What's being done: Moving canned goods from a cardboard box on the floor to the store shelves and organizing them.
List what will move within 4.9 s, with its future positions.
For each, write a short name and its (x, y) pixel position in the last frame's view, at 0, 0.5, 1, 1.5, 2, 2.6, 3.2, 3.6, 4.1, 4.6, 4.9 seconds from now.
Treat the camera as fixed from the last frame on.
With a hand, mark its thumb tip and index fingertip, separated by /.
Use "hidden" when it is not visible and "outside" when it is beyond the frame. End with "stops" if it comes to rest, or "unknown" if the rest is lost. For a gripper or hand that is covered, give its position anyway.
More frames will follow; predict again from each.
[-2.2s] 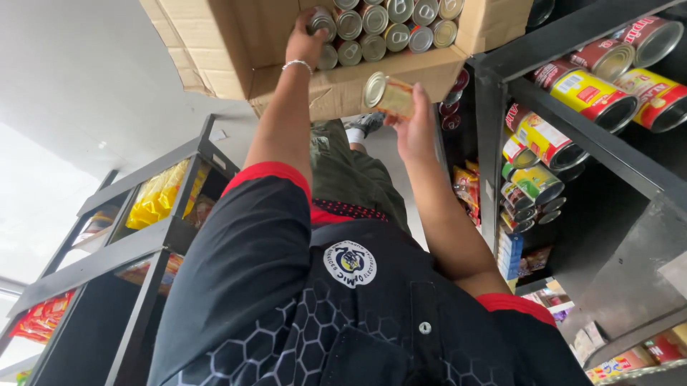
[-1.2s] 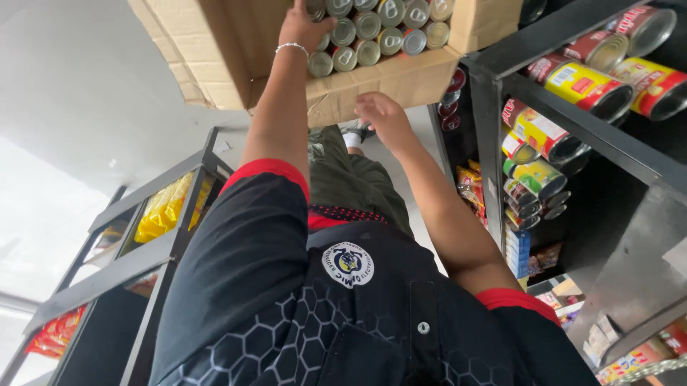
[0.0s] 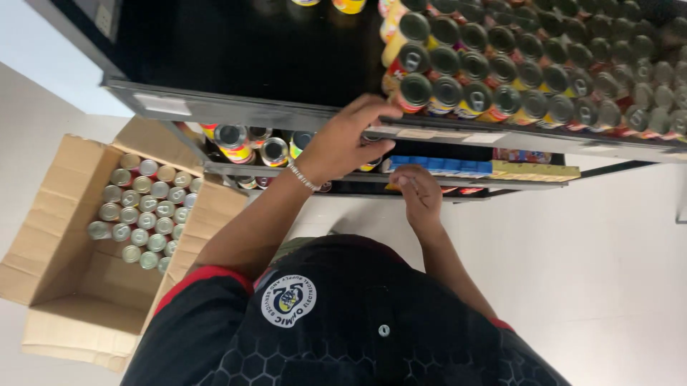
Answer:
orange and red Holiday can: (411, 94) (419, 89) (463, 157) (493, 172) (516, 177) (476, 172) (269, 182) (78, 243) (37, 253) (74, 273) (45, 257)
red Hunt's pork and beans can: (409, 62) (409, 62) (409, 71) (400, 64) (467, 145) (434, 141) (243, 172) (71, 243) (22, 253) (53, 274) (69, 275)
golden yellow label can: (409, 30) (409, 30) (409, 30) (409, 30) (437, 43) (389, 51) (109, 230) (106, 289) (120, 253) (114, 248) (114, 248)
left hand: (388, 149)/(394, 115) (426, 103)/(420, 68) (439, 107)/(447, 60) (435, 77)/(411, 35) (471, 70)/(475, 47) (394, 70)/(403, 32) (138, 230)/(88, 227) (106, 283)/(95, 297) (126, 246)/(117, 260) (38, 288)/(63, 260) (81, 272)/(64, 271)
right hand: (400, 178)/(393, 177) (435, 171)/(446, 152) (441, 182)/(443, 140) (468, 196)/(473, 142) (518, 200)/(489, 157) (479, 196)/(447, 158) (286, 225)/(251, 214) (94, 261)/(78, 249) (36, 278)/(35, 268) (74, 287)/(74, 274) (46, 278)/(41, 261)

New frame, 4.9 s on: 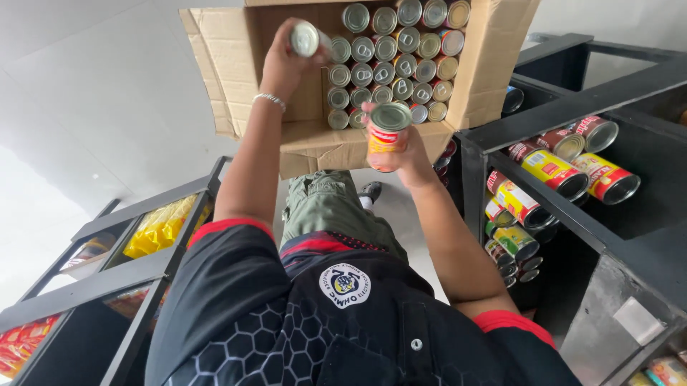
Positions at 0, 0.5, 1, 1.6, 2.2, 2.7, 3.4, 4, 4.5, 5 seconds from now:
orange and red Holiday can: (389, 132) (392, 141) (360, 136) (320, 107) (322, 112) stops
red Hunt's pork and beans can: (310, 42) (337, 13) (354, 33) stops
left hand: (324, 67)/(311, 30) (348, 26)/(323, 6) (354, 136)/(365, 124) (334, 124)/(320, 99) (496, 273)/(501, 262) outside outside outside outside outside
right hand: (371, 160)/(372, 109) (373, 160)/(377, 132) (352, 154)/(364, 118) (388, 201)/(394, 185) (478, 305)/(488, 293) outside outside outside outside outside

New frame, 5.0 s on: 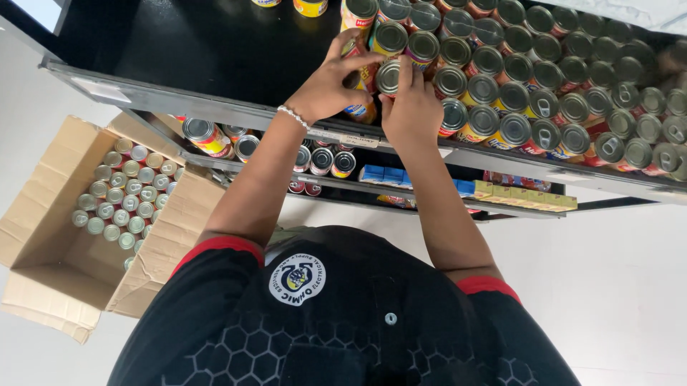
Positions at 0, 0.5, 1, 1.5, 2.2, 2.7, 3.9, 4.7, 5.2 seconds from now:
blue and yellow label can: (360, 102) (359, 103) (358, 103) (353, 100) (156, 228) (104, 274) (91, 250) (109, 254) (109, 254)
dark red and gold label can: (356, 59) (357, 61) (354, 64) (349, 70) (140, 207) (84, 272) (71, 247) (118, 243) (94, 246)
pale orange can with plain lid: (392, 77) (391, 80) (391, 82) (386, 84) (184, 192) outside (12, 252) (24, 247) (34, 251)
yellow pull-tab can: hidden hidden hidden (395, 110) (209, 213) (29, 251) (22, 256) (33, 252) (43, 240)
left hand: (365, 104)/(380, 60) (367, 100)/(373, 54) (365, 103)/(362, 48) (356, 92)/(351, 62) (131, 224)/(124, 211) (88, 274)/(80, 278) (96, 244)/(75, 245) (128, 239)/(116, 239) (41, 243)/(57, 236)
right hand: (382, 101)/(407, 55) (381, 102)/(404, 55) (382, 103)/(404, 56) (373, 100)/(401, 61) (212, 201)/(201, 154) (45, 248)/(19, 222) (33, 260)/(21, 241) (41, 257)/(31, 237) (58, 257)/(34, 245)

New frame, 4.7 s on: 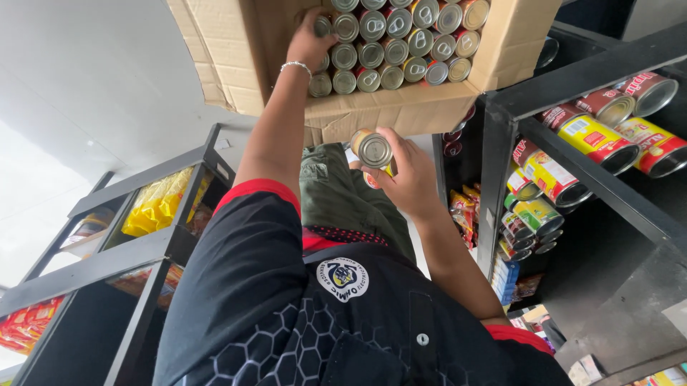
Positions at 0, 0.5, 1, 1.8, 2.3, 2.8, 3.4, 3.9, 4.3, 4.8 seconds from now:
pale orange can with plain lid: (371, 148) (341, 100) (310, 1) (322, 7) stops
yellow pull-tab can: (377, 175) (374, 129) (372, 85) (320, 21) outside outside stops
yellow label can with food picture: (672, 379) (672, 379) (672, 379) (672, 379) (672, 379) (672, 379) (672, 379) (672, 379) outside outside
left hand: (336, 43)/(322, 11) (361, 113)/(358, 77) (323, 3)/outside (344, 42)/outside outside (400, 165)/(411, 145) (474, 373)/(483, 373) outside (632, 385)/outside outside
right hand: (364, 167)/(380, 129) (342, 123)/(344, 84) (368, 74)/(375, 54) (357, 29)/(339, 22) (363, 85)/(345, 83) (441, 175)/(428, 166) (470, 359)/(468, 350) (517, 370)/(517, 365) outside/(552, 384) outside

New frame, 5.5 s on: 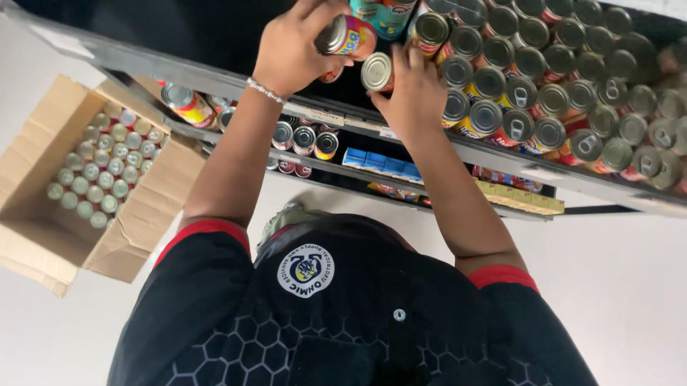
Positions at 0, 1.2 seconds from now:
colourful Bingo can: (347, 38) outside
yellow label can with food picture: (327, 66) (10, 360)
orange label can with plain lid: (380, 73) (145, 172)
left hand: (343, 67)/(346, 16) (8, 335)/outside
right hand: (376, 93)/(395, 42) (135, 203)/(112, 175)

